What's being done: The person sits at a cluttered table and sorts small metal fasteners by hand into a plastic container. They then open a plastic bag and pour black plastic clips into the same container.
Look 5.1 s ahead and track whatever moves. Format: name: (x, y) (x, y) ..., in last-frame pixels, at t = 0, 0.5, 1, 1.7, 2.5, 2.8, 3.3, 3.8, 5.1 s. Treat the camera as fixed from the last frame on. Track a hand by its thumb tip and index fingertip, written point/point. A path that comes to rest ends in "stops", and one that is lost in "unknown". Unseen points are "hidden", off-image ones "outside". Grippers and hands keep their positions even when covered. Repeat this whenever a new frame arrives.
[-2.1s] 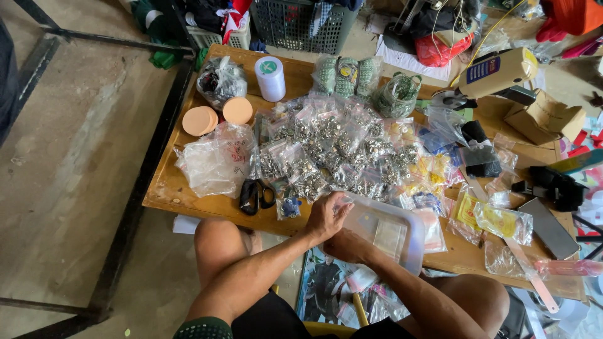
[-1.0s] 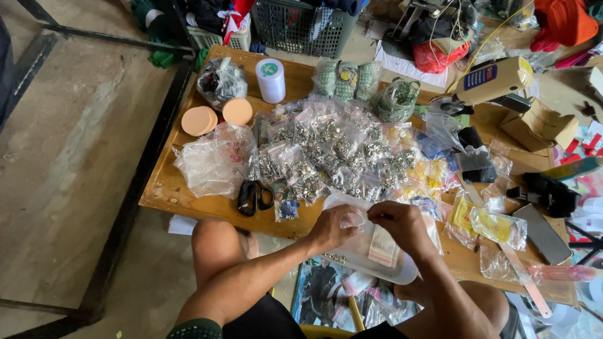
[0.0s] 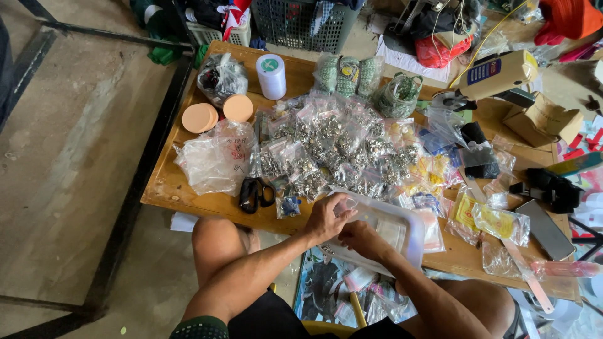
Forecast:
small clear zip bag: (343, 206) (341, 207) (345, 208) (351, 218) (351, 212) (351, 214) (352, 216) (352, 221) (339, 176)
handful of small metal fasteners: (330, 250) (345, 241) (360, 232) (354, 220) (350, 222) (349, 223) (351, 223) (353, 229) hidden
left hand: (354, 211)/(350, 202) (352, 210)/(347, 201) (355, 214)/(352, 204) (361, 227)/(362, 215) (367, 218)/(358, 207) (358, 206)/(360, 209) (355, 210)/(357, 210) (363, 221)/(360, 219) (340, 190)/(336, 184)
right hand: (338, 243)/(333, 239) (325, 249)/(323, 252) (362, 233)/(358, 230) (367, 211)/(357, 208) (355, 217)/(357, 216) (369, 212)/(369, 200) (360, 210)/(359, 208) (370, 199)/(371, 203) (334, 243)/(330, 236)

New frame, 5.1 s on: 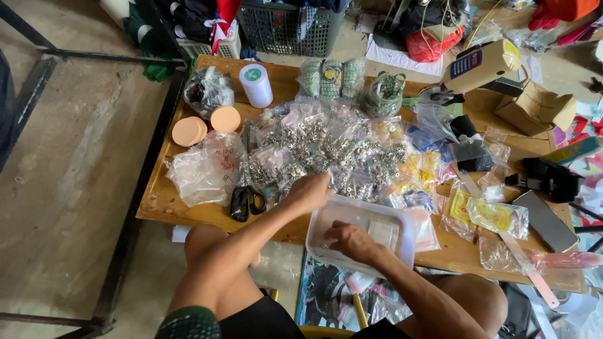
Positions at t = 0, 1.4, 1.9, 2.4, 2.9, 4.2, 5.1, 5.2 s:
left hand: (331, 194)/(328, 188) (314, 221)/(312, 214) (318, 222)/(315, 215) (322, 224)/(316, 218) (323, 223)/(315, 218) (305, 206)/(302, 184) (316, 191)/(312, 179) (317, 192)/(313, 182)
right hand: (329, 247)/(326, 241) (371, 235)/(369, 224) (359, 241)/(355, 225) (346, 243)/(342, 229) (344, 244)/(342, 231) (345, 244)/(342, 231) (369, 213)/(370, 200) (370, 216)/(371, 202)

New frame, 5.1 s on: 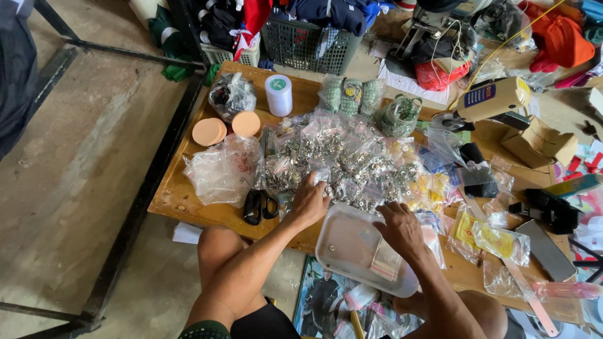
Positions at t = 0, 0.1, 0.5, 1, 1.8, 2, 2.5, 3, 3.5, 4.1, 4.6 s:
translucent plastic container: (369, 250) (369, 250) (365, 249) (363, 245) stops
large black scissors: (261, 191) (261, 191) (261, 191) (261, 191) (261, 191) (261, 191) (259, 185) (266, 184) (270, 181) (279, 177) (253, 141)
left hand: (328, 197)/(325, 186) (329, 199)/(325, 188) (326, 201)/(322, 193) (327, 199)/(324, 194) (323, 195)/(319, 189) (323, 193)/(320, 187) (278, 189)/(269, 181) (290, 202)/(275, 185) (302, 191)/(278, 186) (284, 166)/(292, 167) (269, 144)/(269, 148)
right hand: (376, 224)/(377, 211) (376, 228)/(377, 213) (373, 219)/(372, 221) (365, 214)/(365, 216) (368, 219)/(368, 212) stops

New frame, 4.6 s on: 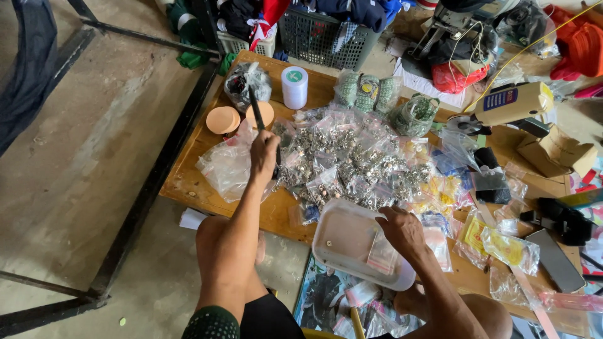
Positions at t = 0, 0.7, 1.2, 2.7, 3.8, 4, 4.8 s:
large black scissors: (265, 137) (259, 132) (255, 132) (315, 144) (270, 166) stops
plastic bag of black clips: (247, 87) (247, 87) (251, 86) (329, 116) (418, 183) (405, 185) (380, 203)
left hand: (280, 140)/(279, 144) (267, 146)/(267, 144) (264, 141)/(263, 140) (310, 193)/(309, 187) (289, 186)/(279, 179) (287, 185)/(273, 177) (362, 183)/(359, 171)
right hand: (379, 221)/(379, 213) (379, 220)/(380, 213) (380, 220)/(380, 213) (373, 208)/(382, 191) (432, 184)/(436, 176) (422, 187)/(422, 181) (386, 202)/(383, 197)

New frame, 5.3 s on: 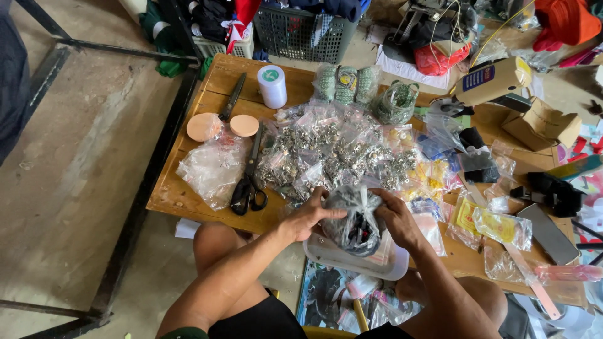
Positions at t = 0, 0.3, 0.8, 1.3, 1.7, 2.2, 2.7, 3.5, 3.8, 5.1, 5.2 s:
plastic bag of black clips: (353, 219) (349, 219) (351, 212) (348, 209) (348, 213) (348, 205) (348, 205) (349, 206) (349, 207) (344, 207) (344, 207)
left hand: (346, 208)/(332, 196) (347, 212)/(343, 188) (344, 206)/(339, 183) (346, 210)/(340, 187) (341, 221)/(340, 188) (346, 229)/(342, 187) (344, 227)/(339, 186) (342, 224)/(339, 187) (342, 223)/(339, 186) (323, 211)/(332, 191) (323, 213)/(334, 193)
right hand: (379, 216)/(364, 194) (378, 216)/(364, 195) (381, 210)/(381, 200) (355, 228)/(359, 214) (358, 223)/(363, 207) (365, 221)/(371, 219) (365, 222)/(374, 222) (364, 224)/(373, 223) (364, 224)/(371, 224) (365, 215)/(377, 208) (357, 214)/(381, 191)

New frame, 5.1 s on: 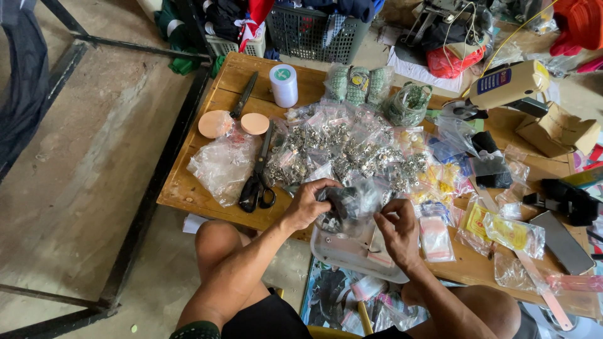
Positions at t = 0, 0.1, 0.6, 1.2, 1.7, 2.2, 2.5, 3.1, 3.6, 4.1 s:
plastic bag of black clips: (351, 205) (352, 206) (357, 216) (360, 215) (360, 214) (363, 220) (362, 227) (360, 231) (335, 214) (353, 226)
left hand: (330, 209)/(341, 189) (330, 211)/(342, 191) (343, 222)/(353, 200) (350, 206)/(348, 196) (352, 202)/(350, 192) (355, 214)/(349, 197) (354, 210)/(361, 200) (359, 221)/(361, 207) (334, 201)/(333, 190) (353, 210)/(357, 201)
right hand: (373, 215)/(385, 208) (365, 213)/(390, 191) (365, 228)/(375, 218) (373, 227)/(388, 219) (401, 195)/(386, 192) (391, 199)/(370, 202) (387, 202)/(377, 197) (382, 203)/(373, 201) (387, 202)/(376, 204) (386, 210)/(367, 199)

